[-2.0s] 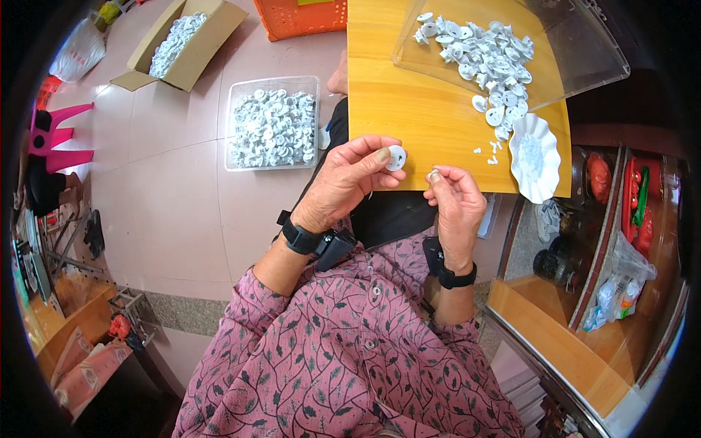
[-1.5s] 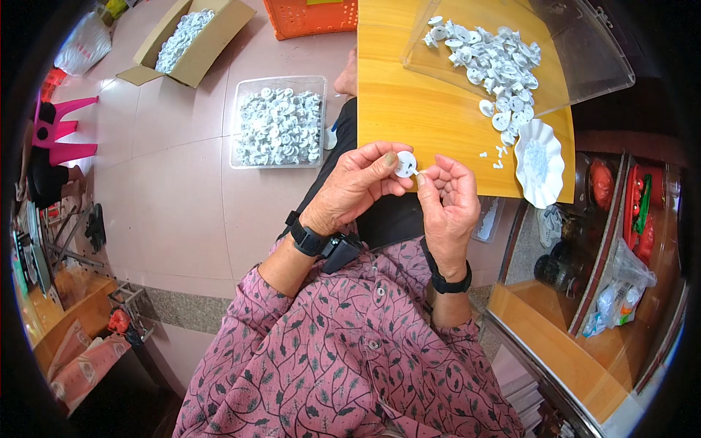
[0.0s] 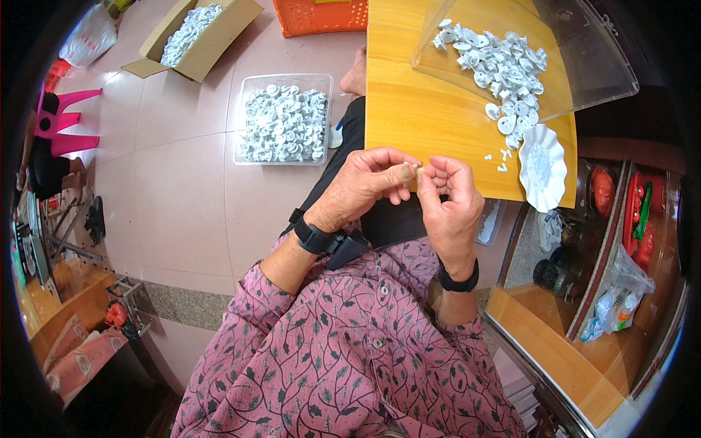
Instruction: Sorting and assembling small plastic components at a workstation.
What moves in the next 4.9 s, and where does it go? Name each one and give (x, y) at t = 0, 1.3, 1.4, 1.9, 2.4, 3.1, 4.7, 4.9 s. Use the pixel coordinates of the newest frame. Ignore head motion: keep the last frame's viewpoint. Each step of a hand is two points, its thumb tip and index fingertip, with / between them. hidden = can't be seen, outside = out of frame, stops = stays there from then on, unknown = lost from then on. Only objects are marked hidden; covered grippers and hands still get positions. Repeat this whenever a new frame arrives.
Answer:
small white plastic pin: (502, 169) (502, 169) (502, 169) (502, 169) hidden hidden hidden (430, 177)
left hand: (410, 170)/(417, 167) (395, 153)/(415, 161) (393, 152)/(414, 160) (261, 109)/(271, 107) (346, 112)/(352, 108) (494, 139)/(507, 134) (403, 157)/(420, 149) (407, 170)/(420, 153)
right hand: (422, 174)/(435, 160) (418, 176)/(421, 176) (419, 178)/(421, 177) (471, 190)/(472, 191) (492, 178)/(498, 159) (459, 200)/(464, 179) (444, 182)/(444, 176) (434, 181)/(434, 172)

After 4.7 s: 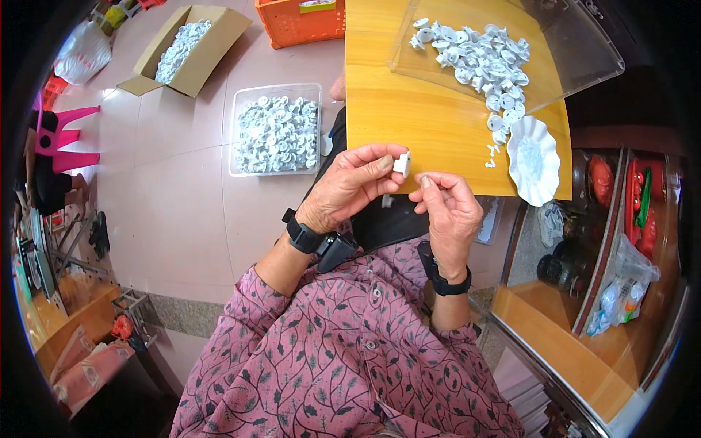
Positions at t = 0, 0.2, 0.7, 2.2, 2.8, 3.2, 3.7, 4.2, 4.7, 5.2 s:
white round plastic part: (403, 164) (402, 167) (398, 168) (395, 172) (396, 173) (355, 149) hidden hidden hidden hidden
white round plastic part: (387, 201) (387, 201) (387, 201) (387, 201) (387, 201) (387, 201) (387, 201) (387, 212) (387, 222) (387, 232)
left hand: (384, 159)/(402, 150) (388, 172)/(402, 154) (380, 170)/(398, 156) (382, 177)/(397, 160) (385, 180)/(397, 161) (341, 154)/(351, 137) (350, 206)/(354, 202) (370, 223)/(380, 215) (368, 220)/(372, 214) (381, 237)/(393, 225)
right hand: (428, 181)/(427, 176) (418, 181)/(417, 172) (417, 182)/(430, 160) (411, 182)/(419, 172) (403, 179)/(409, 180) (414, 193)/(415, 195) (451, 201)/(452, 199) (483, 188)/(490, 164) (467, 198)/(469, 178) (454, 194)/(456, 190)

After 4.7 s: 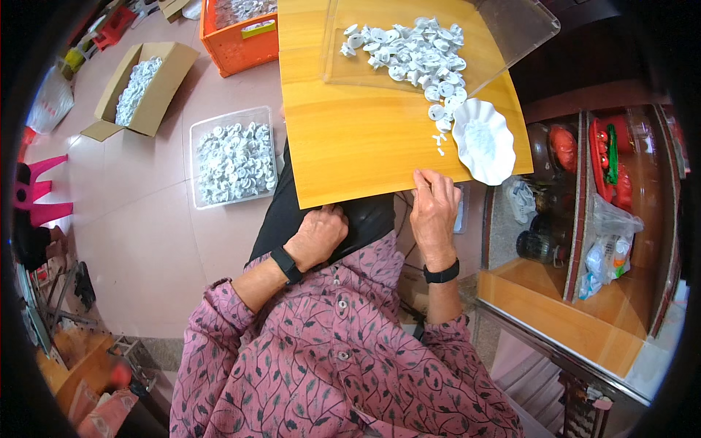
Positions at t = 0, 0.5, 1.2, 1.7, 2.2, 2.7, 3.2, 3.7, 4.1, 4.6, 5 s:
white round plastic part: (337, 234) (343, 238) (330, 194) (334, 188) (330, 182) (333, 183) (335, 183) (336, 184) stops
small white plastic pin: hidden hidden (351, 192) (353, 186) (360, 177) (335, 186) (333, 184) (332, 184) (330, 186) (332, 187) (339, 188)
left hand: (330, 231)/(333, 224) (341, 245)/(350, 231) (326, 202)/(334, 182) (324, 185)/(337, 174) (317, 177)/(333, 166) (318, 176)/(334, 167) (320, 179)/(332, 168) (322, 179)/(333, 170) stops
right hand: (421, 191)/(419, 171) (405, 190)/(407, 185) (368, 192)/(365, 187) (372, 187)/(368, 183) (377, 179)/(374, 181) (351, 188)/(357, 188) (350, 186)/(357, 187) (348, 188)/(355, 187) stops

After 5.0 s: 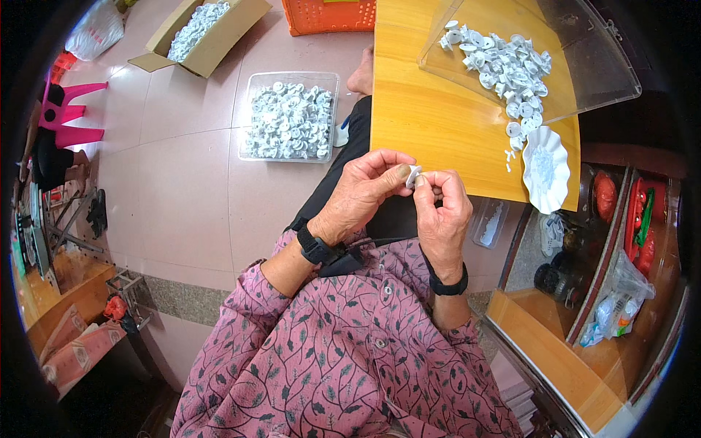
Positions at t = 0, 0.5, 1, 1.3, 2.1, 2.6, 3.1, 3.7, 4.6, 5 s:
white round plastic part: (413, 176) (380, 153) hidden hidden hidden hidden hidden hidden hidden hidden
small white plastic pin: (424, 177) (431, 180) (445, 186) (454, 188) (457, 190) (458, 191) (446, 180) hidden hidden hidden
white round plastic part: hidden hidden hidden hidden (486, 141) (434, 155) (434, 171) (435, 175) (432, 177) (430, 178)
left hand: (402, 167)/(411, 161) (363, 142)/(377, 136) (289, 106)/(291, 104) (461, 133)/(456, 127) (483, 137)/(482, 136) (429, 159)/(441, 140) (430, 175)/(438, 159) (430, 184)/(438, 163) (431, 194)/(435, 166) (431, 196)/(435, 169)
right hand: (421, 177)/(426, 180) (440, 181)/(437, 178) (454, 187)/(449, 183) (462, 189)/(459, 184) (469, 198)/(467, 197) (460, 191)/(460, 186) (453, 182)/(454, 177) (446, 182)/(448, 179) stops

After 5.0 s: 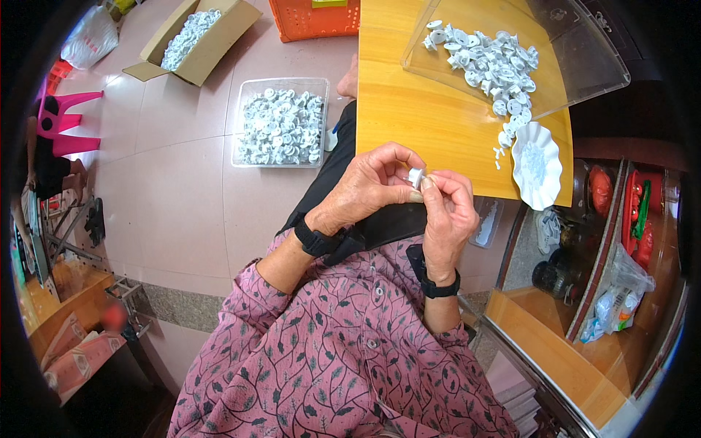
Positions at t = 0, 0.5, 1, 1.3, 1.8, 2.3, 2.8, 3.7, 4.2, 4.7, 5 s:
white round plastic part: (416, 177) (414, 174) (413, 177) (408, 178) (407, 174) (407, 179) (300, 125) hidden hidden hidden hidden
bunch of white round plastic parts: hidden hidden hidden hidden hidden hidden hidden (464, 49) (467, 56) (476, 88) (469, 110)
left hand: (418, 196)/(421, 169) (412, 190)/(416, 164) (413, 191)/(416, 166) (410, 191)/(413, 167) (402, 187)/(408, 161) (398, 189)/(407, 164) (300, 133)/(299, 115) (423, 93)/(410, 80) (476, 62)/(453, 24) (473, 86)/(467, 60) (465, 106)/(465, 82)
right hand: (428, 182)/(431, 181) (427, 179)/(426, 178) (425, 179)/(427, 180) (419, 180)/(423, 181) (416, 182)/(421, 179) (413, 189)/(420, 182) (460, 187)/(465, 178) (508, 171)/(524, 151) (507, 142)/(527, 108) (490, 131)/(504, 96) (473, 137)/(486, 99)

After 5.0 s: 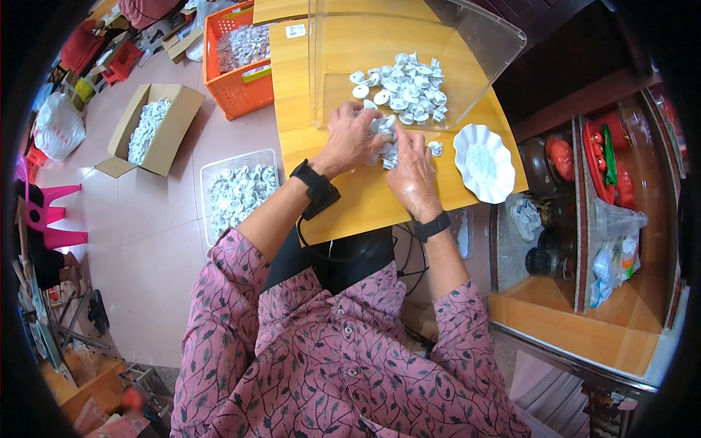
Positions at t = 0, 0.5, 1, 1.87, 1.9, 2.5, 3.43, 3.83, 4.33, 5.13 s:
bunch of white round plastic parts: (386, 142) (370, 150) (363, 157) stops
white round plastic part: hidden hidden (339, 190) (340, 196) (338, 196) (356, 202) (349, 217) (346, 216) stops
small white plastic pin: (429, 183) (429, 183) (429, 183) hidden hidden hidden hidden hidden hidden (345, 227)
left hand: (384, 139)/(379, 117) (366, 156)/(367, 135) (331, 165)/(328, 147) (338, 202)/(334, 185) (337, 202)/(334, 185) (338, 208)/(336, 192) (344, 220)/(355, 208) (343, 224)/(347, 204) (338, 227)/(344, 204) (328, 218)/(346, 202)
right hand: (400, 165)/(401, 126) (379, 181)/(385, 144) (440, 209)/(440, 182) (429, 217)/(426, 211) (428, 217)/(426, 212) (391, 212)/(391, 208) (362, 220)/(363, 217) (364, 222)/(365, 218) (352, 233)/(350, 227) (363, 229)/(371, 214)

